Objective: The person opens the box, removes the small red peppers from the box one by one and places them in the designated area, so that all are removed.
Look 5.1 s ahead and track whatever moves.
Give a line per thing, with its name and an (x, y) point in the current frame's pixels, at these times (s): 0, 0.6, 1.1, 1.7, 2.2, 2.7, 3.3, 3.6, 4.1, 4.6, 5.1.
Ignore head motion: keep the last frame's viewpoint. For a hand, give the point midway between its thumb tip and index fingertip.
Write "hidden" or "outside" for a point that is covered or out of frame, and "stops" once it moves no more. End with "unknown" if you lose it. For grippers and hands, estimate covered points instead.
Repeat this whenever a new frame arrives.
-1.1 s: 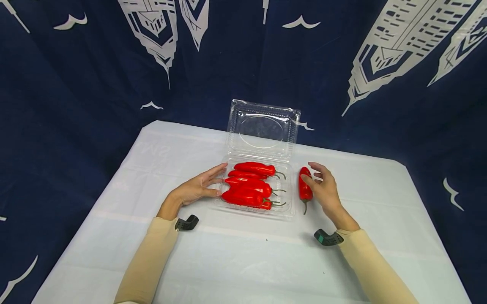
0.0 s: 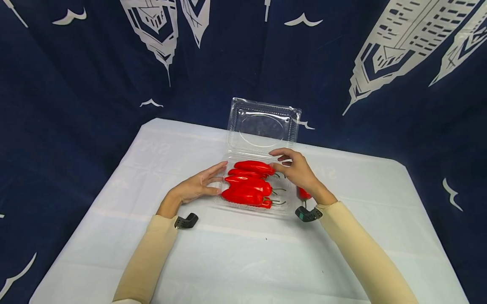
red chili pepper: (254, 167) (254, 167) (253, 168) (253, 168) (256, 168) (263, 164) (278, 164) (293, 162) (313, 168) (323, 174) (328, 183)
right hand: (276, 160) (265, 165) (261, 169) (259, 170) (262, 170) (268, 166) (283, 166) (296, 164) (316, 167) (324, 171) (329, 179)

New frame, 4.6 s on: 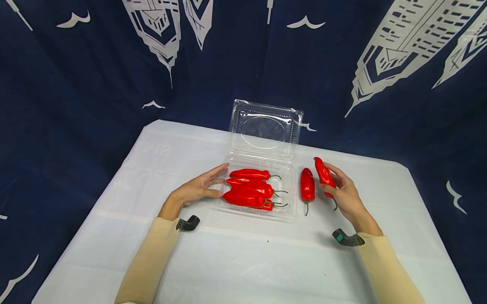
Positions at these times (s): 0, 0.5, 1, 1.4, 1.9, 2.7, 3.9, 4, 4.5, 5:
red chili pepper: (325, 177) (330, 186) (326, 186) (325, 186) (323, 187) (322, 188) stops
right hand: (326, 173) (331, 181) (328, 183) (329, 180) (327, 179) (328, 178) (307, 168) (302, 168) (286, 176) (277, 180)

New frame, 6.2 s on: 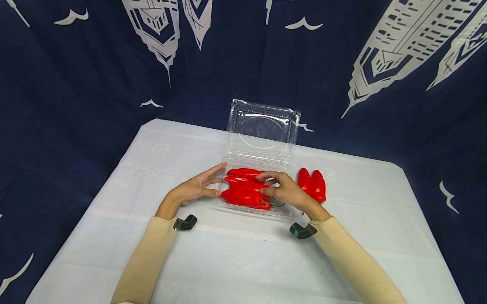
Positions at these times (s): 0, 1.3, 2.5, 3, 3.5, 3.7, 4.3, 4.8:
red chili pepper: (251, 186) (258, 190) (275, 179) (283, 178) (301, 176) (308, 176) (329, 180) (339, 185)
right hand: (263, 186) (268, 189) (287, 179) (290, 178) (308, 174) (316, 176) (336, 181) (345, 181)

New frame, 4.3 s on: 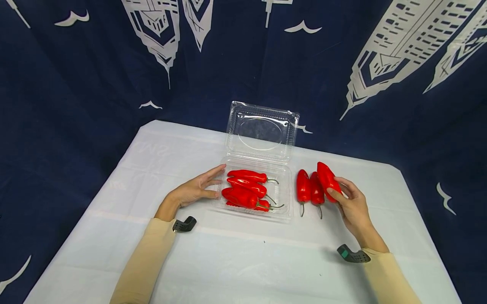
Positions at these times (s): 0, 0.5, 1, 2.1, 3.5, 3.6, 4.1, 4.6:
red chili pepper: (328, 182) (338, 186) (332, 189) (332, 191) stops
right hand: (335, 182) (344, 182) (338, 184) (340, 186) (345, 179) (344, 177) (321, 171) (292, 174)

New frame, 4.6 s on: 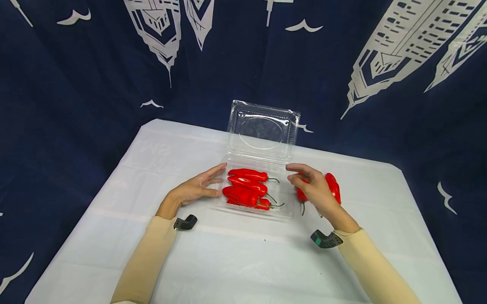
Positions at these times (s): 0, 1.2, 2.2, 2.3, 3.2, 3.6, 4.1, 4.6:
red chili pepper: (241, 196) (241, 195) (241, 194) (241, 194) (247, 189) (256, 185) (281, 185) (309, 202)
right hand: (293, 173) (246, 192) (239, 195) (239, 195) (246, 191) (257, 184) (282, 182) (310, 192)

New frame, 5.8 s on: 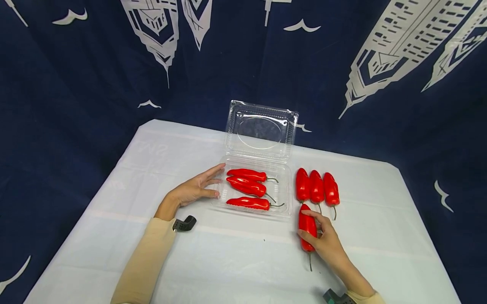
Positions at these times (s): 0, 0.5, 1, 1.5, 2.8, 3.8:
right hand: (306, 222) (305, 224) (306, 223) (310, 222) (303, 196) (273, 189)

